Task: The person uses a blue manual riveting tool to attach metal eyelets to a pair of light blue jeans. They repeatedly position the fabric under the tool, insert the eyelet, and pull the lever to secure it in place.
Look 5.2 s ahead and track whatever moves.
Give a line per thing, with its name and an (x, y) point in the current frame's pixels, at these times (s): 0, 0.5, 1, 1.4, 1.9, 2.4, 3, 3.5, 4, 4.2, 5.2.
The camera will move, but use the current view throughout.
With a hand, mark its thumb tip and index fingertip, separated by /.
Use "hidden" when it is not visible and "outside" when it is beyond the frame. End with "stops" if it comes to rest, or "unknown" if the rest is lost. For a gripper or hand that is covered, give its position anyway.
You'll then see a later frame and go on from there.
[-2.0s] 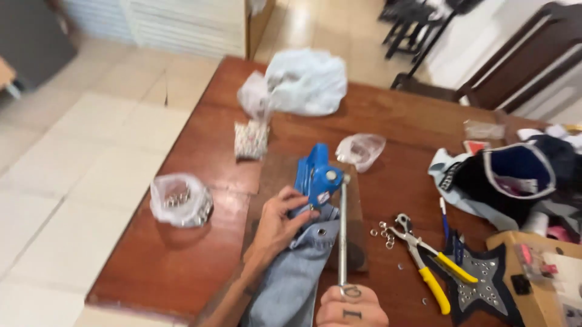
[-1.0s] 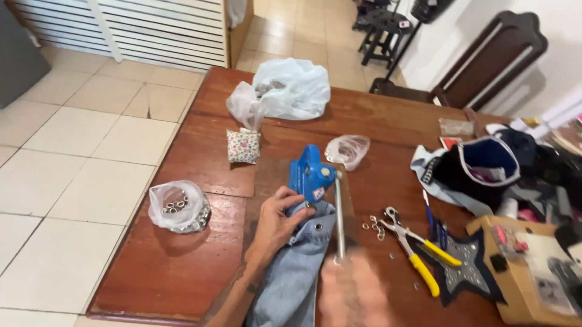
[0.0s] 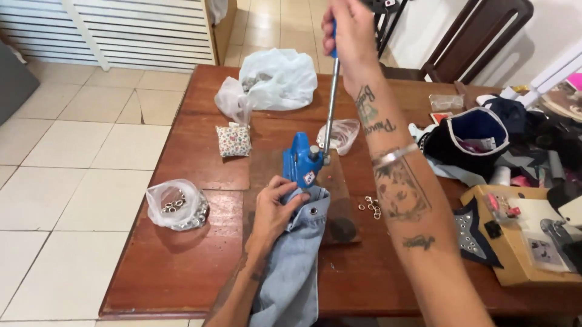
light blue jeans: (291, 259) (290, 261) (294, 299) (304, 315) (301, 312) (296, 311) (298, 318) (299, 297) (301, 300) (300, 302) (282, 254)
metal eyelet: hidden hidden hidden hidden hidden hidden hidden (171, 209) (300, 185) (300, 186) hidden
left hand: (308, 194)/(305, 187) (313, 199)/(303, 183) (302, 258)/(292, 243) (317, 271)/(297, 258) (300, 272)/(281, 261) (295, 270)/(283, 259) (296, 272)/(286, 253) (294, 270)/(278, 264) (292, 271)/(277, 266) (294, 270)/(278, 265) (289, 187)/(271, 179)
right hand: outside/(328, 22) (314, 191)/(314, 177) (318, 252)/(320, 243) (322, 273)/(322, 268) (404, 220)/(407, 210) (181, 206)/(180, 207) (178, 193)/(179, 198) (184, 210)/(184, 218) (305, 187)/(307, 194) (304, 186)/(309, 194) (306, 186)/(304, 192)

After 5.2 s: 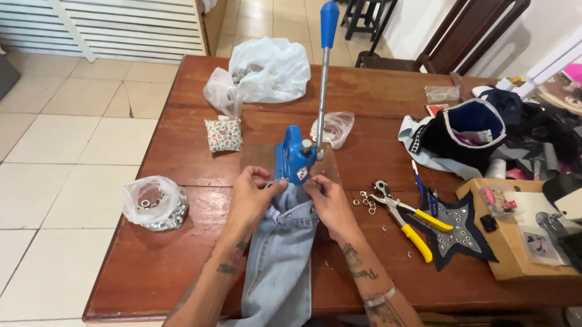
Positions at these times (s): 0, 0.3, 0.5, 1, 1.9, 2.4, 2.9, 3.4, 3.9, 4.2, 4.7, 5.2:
light blue jeans: (280, 254) (280, 252) (280, 254) (284, 249) (292, 231) (292, 229) (287, 249) (287, 252) (280, 260) (280, 254) stops
thin metal washer ring: hidden hidden hidden hidden hidden hidden (338, 178) (330, 205) (302, 187) (297, 188) (295, 188) hidden
left hand: (287, 185)/(267, 176) (285, 187)/(267, 180) (287, 187)/(269, 176) (295, 192)/(297, 183) stops
right hand: (304, 184)/(302, 190) (299, 183)/(299, 191) (295, 181)/(296, 189) (295, 181)/(295, 189) (325, 129)/(325, 128) (342, 112)/(343, 114) (345, 175)/(339, 178) (339, 202)/(334, 208) (300, 183)/(302, 185) (300, 184)/(299, 185) (301, 190)/(296, 189) (326, 169)/(324, 172)

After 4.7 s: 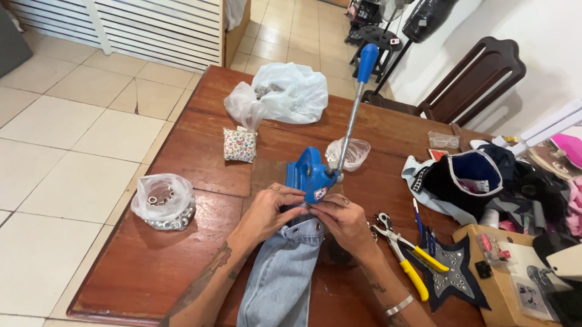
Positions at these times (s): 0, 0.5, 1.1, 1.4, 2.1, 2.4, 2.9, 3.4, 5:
riveting press lever with blue grip: (356, 107) (356, 107) (356, 107) (356, 107) (356, 107) (356, 107) (356, 107) (356, 107) (363, 221)
right hand: (312, 209)/(308, 207) (336, 192)/(333, 195) (331, 194)/(329, 194) (314, 204)/(313, 205) (307, 205)/(312, 203) (312, 208)/(310, 208) (308, 213)/(309, 204) (305, 210)/(317, 205) (360, 287)/(368, 301)

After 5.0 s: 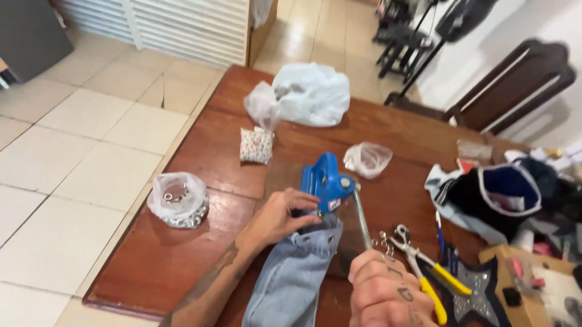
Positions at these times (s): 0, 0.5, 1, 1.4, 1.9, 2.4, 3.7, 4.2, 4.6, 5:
light blue jeans: (291, 277) (305, 260) (295, 279) (294, 275) (288, 289) outside outside (295, 284) stops
riveting press lever with blue grip: (368, 245) (379, 206) (392, 162) (367, 115) stops
left hand: (319, 227)/(319, 216) (317, 226)/(317, 214) (317, 224)/(321, 213) (308, 214)/(308, 192) (284, 224)/(291, 213) (323, 310)/(320, 271) (300, 291)/(304, 302) (312, 213)/(306, 223) (309, 211)/(303, 221) (308, 207)/(301, 205)

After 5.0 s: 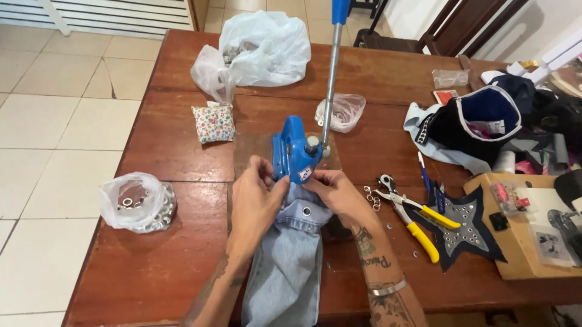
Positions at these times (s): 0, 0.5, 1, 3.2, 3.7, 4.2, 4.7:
light blue jeans: (286, 259) (288, 261) (284, 264) (290, 270) (287, 262) (284, 257) outside
riveting press lever with blue grip: (334, 60) (334, 60) (334, 60) (341, 238) (345, 69) (330, 67) (330, 67)
left hand: (286, 180)/(279, 179) (298, 196)/(296, 181) (302, 198)/(295, 182) (301, 191)/(295, 176) (298, 192)/(294, 179) (301, 194)/(291, 173) (290, 294)/(295, 288)
right hand: (293, 180)/(296, 188) (291, 181)/(293, 188) (289, 183)/(295, 188) (331, 311)/(341, 318) outside (297, 187)/(302, 190) (310, 288)/(310, 295)

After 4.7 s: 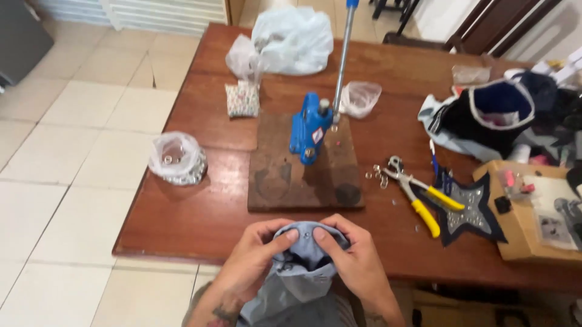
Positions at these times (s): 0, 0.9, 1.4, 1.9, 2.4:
light blue jeans: (298, 272) (311, 277) (312, 278) (317, 276) (317, 280)
left hand: (299, 235)/(304, 233) (311, 248)/(321, 251) (317, 245)/(325, 250) (311, 243)/(318, 250) (318, 253)/(322, 261)
right hand: (316, 233)/(316, 240) (342, 239)/(337, 239) (325, 251)/(330, 250) (489, 220)/(473, 217) (340, 244)/(330, 243)

